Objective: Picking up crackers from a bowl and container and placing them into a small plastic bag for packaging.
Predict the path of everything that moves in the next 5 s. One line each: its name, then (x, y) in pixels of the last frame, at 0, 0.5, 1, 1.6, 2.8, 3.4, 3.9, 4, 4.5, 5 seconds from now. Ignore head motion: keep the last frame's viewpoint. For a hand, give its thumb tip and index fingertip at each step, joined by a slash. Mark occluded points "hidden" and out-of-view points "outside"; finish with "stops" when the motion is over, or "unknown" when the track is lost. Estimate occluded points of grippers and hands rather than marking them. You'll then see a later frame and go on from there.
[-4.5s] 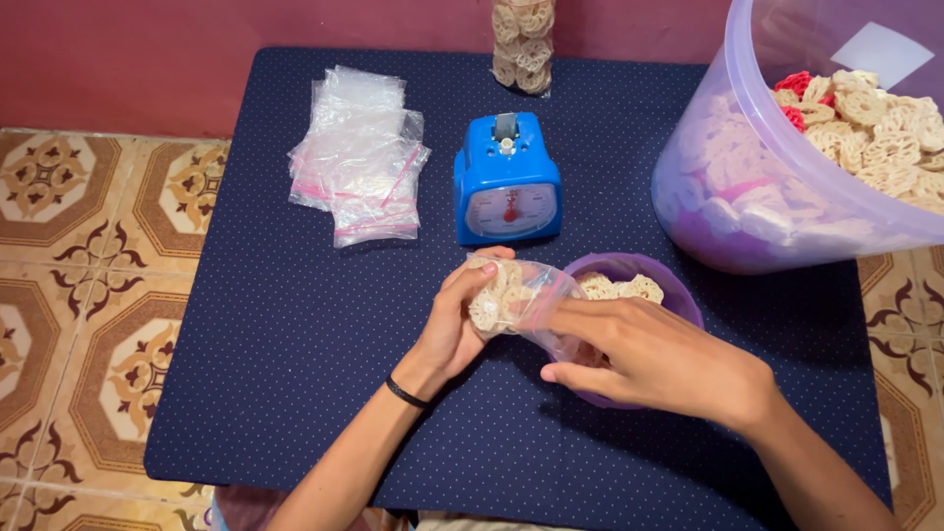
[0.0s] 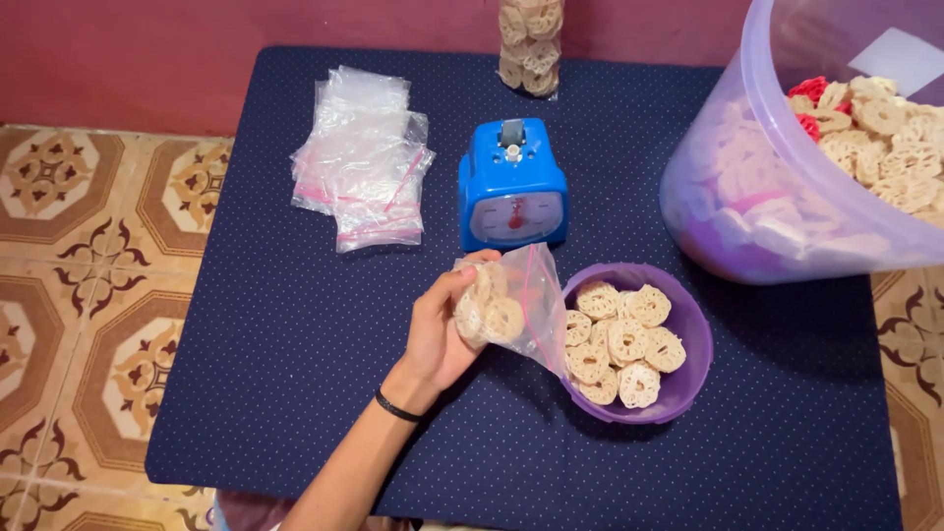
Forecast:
round beige lattice cracker: hidden hidden hidden hidden (549, 305) (511, 298) (515, 296) (523, 288) stops
left hand: (474, 269)/(500, 252) (474, 269)/(501, 251) (475, 268)/(503, 253) (466, 270)/(493, 259) (483, 277)/(510, 266) stops

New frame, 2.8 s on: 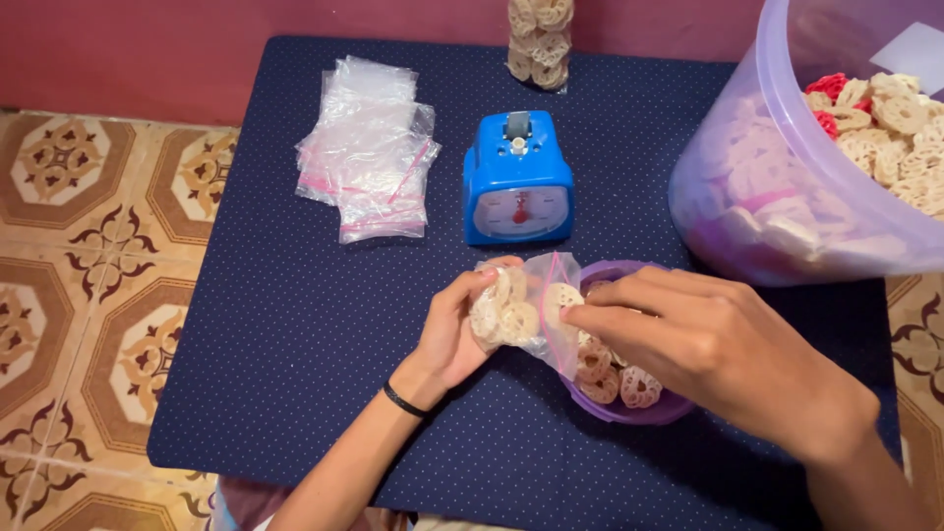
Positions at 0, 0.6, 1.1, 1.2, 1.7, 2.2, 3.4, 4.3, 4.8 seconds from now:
round beige lattice cracker: (562, 305) (522, 297) (526, 295) (534, 287) (536, 284) (536, 280) (542, 288) (552, 298) (551, 292)
right hand: (606, 341)/(571, 315) (586, 336)/(573, 305) (553, 366)/(533, 308) (554, 358)/(555, 304) (549, 369)/(565, 315) (546, 360)/(567, 325) (554, 358)/(538, 297) (548, 363)/(540, 305) (547, 362)/(540, 302)

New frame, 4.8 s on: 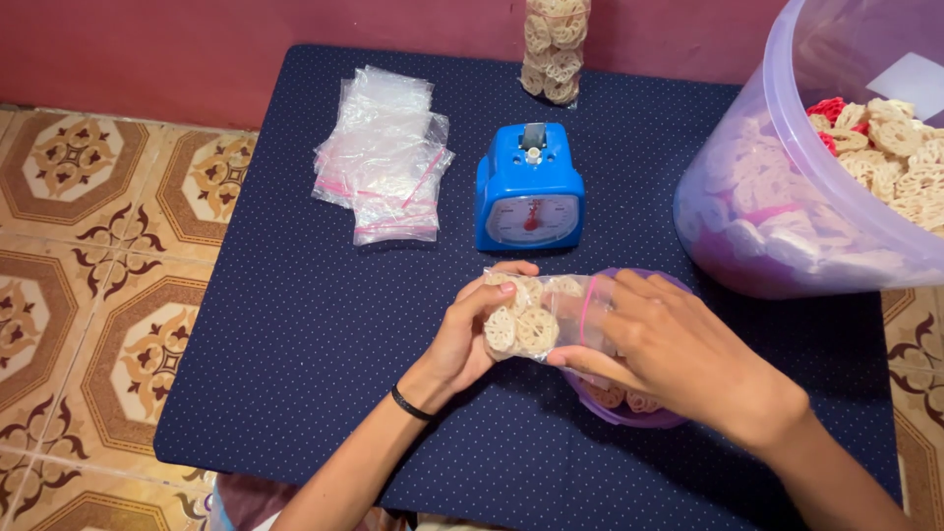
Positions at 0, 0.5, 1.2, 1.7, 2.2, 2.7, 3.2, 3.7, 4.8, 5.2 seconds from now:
round beige lattice cracker: (562, 296) (555, 296) (558, 301) (544, 293) (539, 296) (532, 291) (530, 290) (531, 291) (551, 306) (550, 304)
left hand: (511, 291)/(533, 274) (504, 290)/(530, 273) (507, 299)/(528, 286) (495, 287)/(518, 278) (500, 290)/(524, 283) (492, 281)/(522, 275) (486, 270)/(524, 269) (487, 271)/(524, 269) (516, 305)/(541, 284) (511, 303)/(537, 283)
right hand: (558, 365)/(552, 306) (565, 369)/(579, 321) (552, 355)/(576, 315) (566, 352)/(579, 310) (573, 357)/(552, 285) (658, 324)/(646, 303) (604, 347)/(604, 321) (613, 355)/(606, 333) (637, 350)/(635, 305) (634, 324)/(631, 302)

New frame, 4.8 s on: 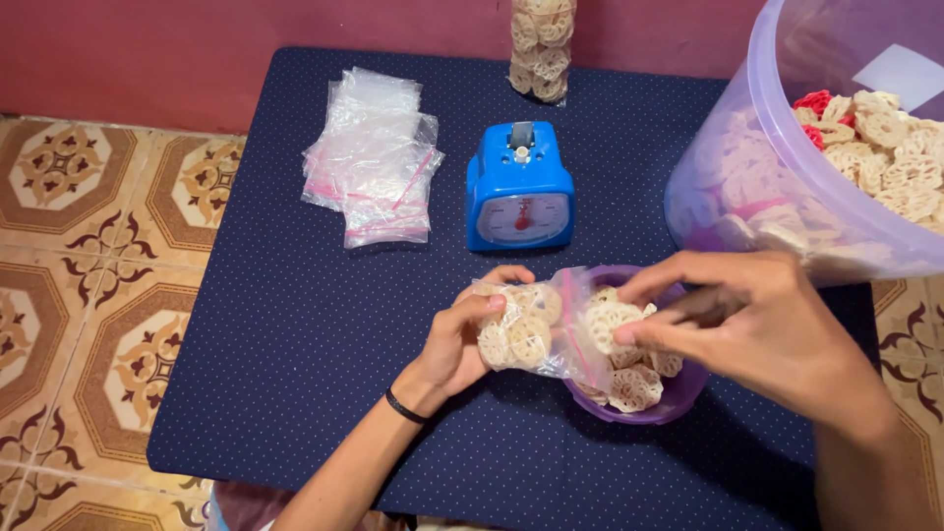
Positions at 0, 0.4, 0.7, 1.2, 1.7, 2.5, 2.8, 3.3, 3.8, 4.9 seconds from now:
round cream lattice cracker: (612, 323) (606, 315) (583, 309) (547, 305) (546, 304) (563, 308) (560, 305) (547, 299) stops
right hand: (624, 345)/(622, 301) (620, 320)/(617, 297) (601, 318)/(596, 297) (569, 328)/(569, 303) (575, 332)/(558, 299) (600, 392)/(573, 360) (599, 395)/(576, 368) (612, 405)/(569, 333) (582, 397)/(547, 329) (580, 382)/(564, 313)

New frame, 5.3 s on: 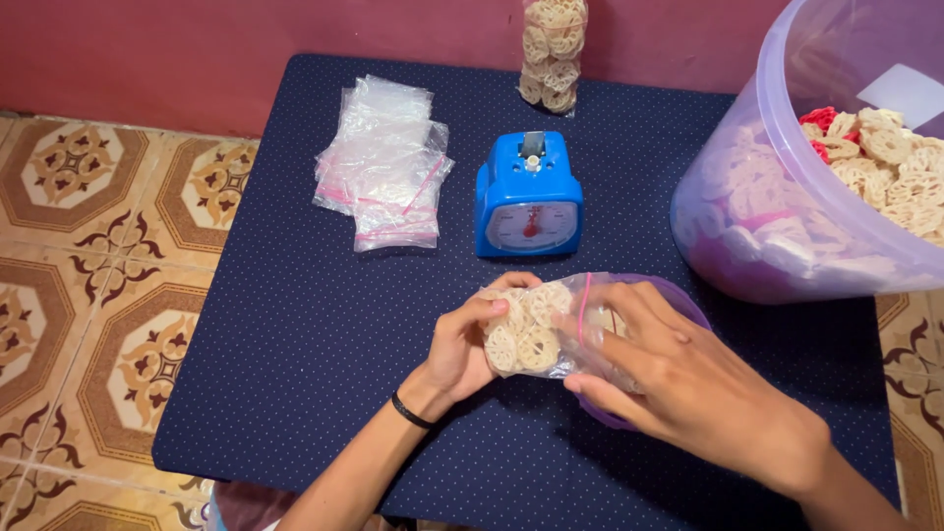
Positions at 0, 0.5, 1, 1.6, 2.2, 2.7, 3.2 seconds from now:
right hand: (571, 386)/(557, 334) (562, 397)/(540, 328) (551, 394)/(538, 324) (547, 385)/(532, 319) (549, 368)/(544, 331) (571, 373)/(545, 365) (579, 379)/(543, 356)

